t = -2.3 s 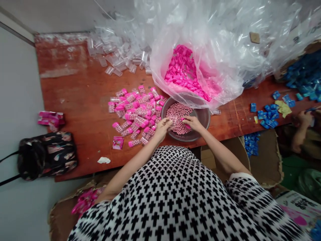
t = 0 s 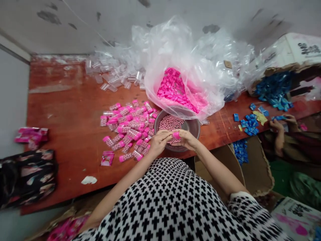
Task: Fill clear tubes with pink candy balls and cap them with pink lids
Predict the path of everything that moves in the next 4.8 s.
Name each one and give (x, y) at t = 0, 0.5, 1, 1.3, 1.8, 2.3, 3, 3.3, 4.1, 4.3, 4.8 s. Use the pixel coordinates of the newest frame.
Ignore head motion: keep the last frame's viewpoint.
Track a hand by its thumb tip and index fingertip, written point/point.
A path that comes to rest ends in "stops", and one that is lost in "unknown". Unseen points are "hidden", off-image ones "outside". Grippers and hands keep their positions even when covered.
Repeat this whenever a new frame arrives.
clear plastic tube: (170, 135) (167, 133) (140, 115) hidden hidden hidden hidden hidden hidden hidden hidden
pink lid: (176, 135) (172, 132) (145, 115) hidden hidden hidden hidden hidden hidden hidden hidden
clear plastic tube: (204, 123) (204, 123) (204, 123) (202, 125) (195, 131) (185, 137) (174, 137) (166, 137) (166, 128) (169, 128) (166, 129)
left hand: (171, 137)/(173, 134) (167, 129)/(169, 128) (141, 117)/(142, 114) (157, 120)/(156, 116) (194, 130)/(194, 124) (135, 104)/(136, 101) (175, 133)/(176, 135) (167, 128)/(168, 128) (167, 133)/(165, 127) (171, 130)/(170, 125) (169, 129)/(167, 127)
right hand: (177, 134)/(174, 133) (171, 124)/(166, 129) (201, 122)/(199, 122) (207, 123)/(206, 120) (194, 135)/(191, 132) (188, 139)/(184, 136) (176, 135)/(176, 132) (186, 129)/(186, 127) (169, 131)/(168, 123) (172, 131)/(169, 125) (176, 134)/(176, 131)

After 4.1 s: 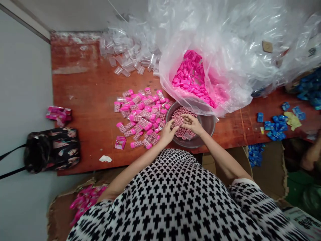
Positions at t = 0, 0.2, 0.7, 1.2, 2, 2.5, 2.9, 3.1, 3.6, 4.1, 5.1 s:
clear plastic tube: (178, 122) (181, 123) (178, 124) (175, 115) (178, 112) (179, 119) (178, 122) (179, 124) (173, 120) (175, 128) hidden
pink lid: hidden hidden hidden hidden (184, 107) (191, 113) (183, 121) (183, 123) (180, 119) (182, 128) hidden
left hand: (178, 127)/(177, 121) (183, 126)/(182, 120) (181, 124)/(180, 121) (178, 117)/(178, 115) (180, 115)/(181, 112) (181, 121)/(182, 115) (179, 122)/(182, 119) (181, 124)/(184, 121) (177, 121)/(178, 117) (179, 127)/(180, 124) (153, 122)/(152, 117)
right hand: (181, 126)/(180, 117) (185, 128)/(182, 120) (188, 130)/(188, 127) (195, 75)/(193, 77) (184, 111)/(179, 103) (193, 116)/(188, 110) (187, 124)/(182, 119) (185, 126)/(181, 121) (192, 122)/(187, 118) (183, 124)/(180, 124) (188, 139)/(188, 134)

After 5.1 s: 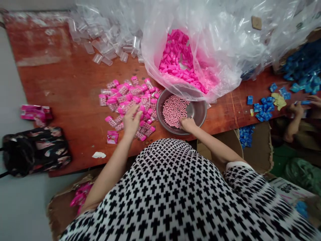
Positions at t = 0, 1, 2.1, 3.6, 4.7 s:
clear plastic tube: hidden (170, 114) (173, 114) (173, 111) (163, 98)
left hand: (142, 111)/(141, 106) (174, 111)/(173, 110) (173, 114)/(175, 112) (172, 112)/(173, 108) (165, 97)/(167, 97)
right hand: (181, 127)/(181, 122) (191, 109)/(191, 109) (174, 117)/(172, 111) (175, 114)/(173, 105) (179, 53)/(180, 56)

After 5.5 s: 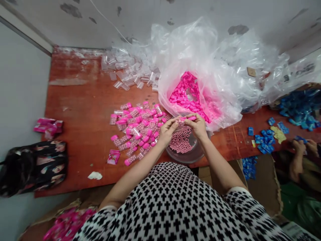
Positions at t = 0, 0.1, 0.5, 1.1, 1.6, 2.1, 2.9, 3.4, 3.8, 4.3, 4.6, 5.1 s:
clear plastic tube: (181, 120) (178, 124) (180, 137) (175, 138) (176, 145) (169, 140) (152, 127) hidden hidden hidden hidden hidden
pink lid: (191, 118) (190, 126) (186, 136) (181, 138) (180, 145) (176, 139) (159, 125) hidden hidden hidden hidden hidden
clear plastic tube: hidden hidden hidden hidden hidden hidden hidden hidden hidden hidden (211, 133) (219, 141)
left hand: (178, 124)/(179, 118) (176, 126)/(178, 122) (181, 136)/(182, 136) (177, 141)/(179, 135) (180, 147)/(182, 142) (173, 141)/(174, 136) (155, 128)/(156, 123) (160, 126)/(160, 122) (163, 128)/(164, 124) (171, 140)/(172, 136) (175, 142)/(176, 139) (193, 145)/(194, 140)
right hand: (185, 121)/(188, 118) (184, 127)/(185, 123) (191, 140)/(185, 137) (184, 142)/(178, 134) (183, 148)/(176, 140) (189, 142)/(184, 138) (178, 120)/(172, 121) (195, 84)/(194, 82) (198, 96)/(199, 93) (216, 135)/(217, 133) (209, 134)/(210, 131) (218, 139)/(219, 138)

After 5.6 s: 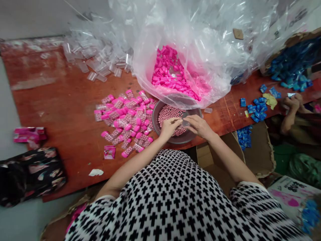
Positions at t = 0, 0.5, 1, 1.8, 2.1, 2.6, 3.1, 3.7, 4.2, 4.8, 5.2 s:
clear plastic tube: (185, 123) (173, 123) (167, 122) (166, 120) (157, 116) (152, 106) (158, 100) (162, 113) (164, 117) (164, 128) (163, 121)
pink lid: hidden hidden hidden hidden hidden (171, 62) (167, 99) (164, 107) (167, 112) (169, 126) (165, 115)
left hand: (183, 121)/(183, 120) (149, 124)/(151, 123) (165, 125)/(166, 119) (164, 122)/(165, 119) (159, 117)/(160, 115) (152, 106)/(153, 105) (160, 100)/(159, 98) (164, 116)/(164, 110) (169, 119)/(170, 116) (168, 130)/(169, 127) (165, 120)/(164, 117)
right hand: (186, 127)/(182, 120) (174, 121)/(173, 121) (168, 128)/(167, 120) (174, 121)/(174, 119) (172, 69)/(171, 71) (170, 63)/(170, 66) (167, 103)/(166, 100) (170, 113)/(165, 108) (171, 118)/(164, 110) (169, 130)/(161, 120) (163, 128)/(165, 109)

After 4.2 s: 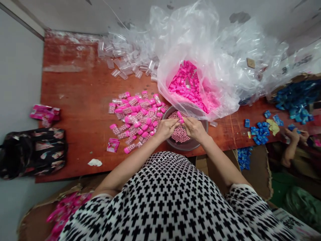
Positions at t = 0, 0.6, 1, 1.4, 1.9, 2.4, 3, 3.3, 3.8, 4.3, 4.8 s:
clear plastic tube: (177, 121) (175, 132) (175, 125) (170, 122) hidden hidden hidden hidden hidden hidden hidden
pink lid: (181, 118) (180, 131) (178, 119) (173, 118) hidden hidden hidden hidden hidden hidden hidden
clear plastic tube: (213, 124) (213, 124) (213, 124) (213, 124) (213, 124) (213, 124) (212, 125) (207, 127) (178, 123) (173, 126) (182, 130)
left hand: (181, 124)/(183, 122) (178, 134)/(179, 131) (177, 124)/(176, 122) (173, 122)/(173, 120) (141, 113)/(137, 108) (166, 119)/(167, 116) (177, 130)/(178, 128) (174, 130)/(175, 127) (163, 135)/(164, 131) (170, 129)/(170, 122) (180, 131)/(180, 127)
right hand: (183, 124)/(178, 116) (180, 135)/(174, 123) (174, 131)/(179, 115) (170, 127)/(173, 114) (194, 95)/(192, 94) (225, 108)/(223, 108) (212, 124)/(217, 124) (206, 132)/(208, 121) (179, 124)/(177, 123) (175, 132)/(174, 123) (183, 134)/(181, 129)

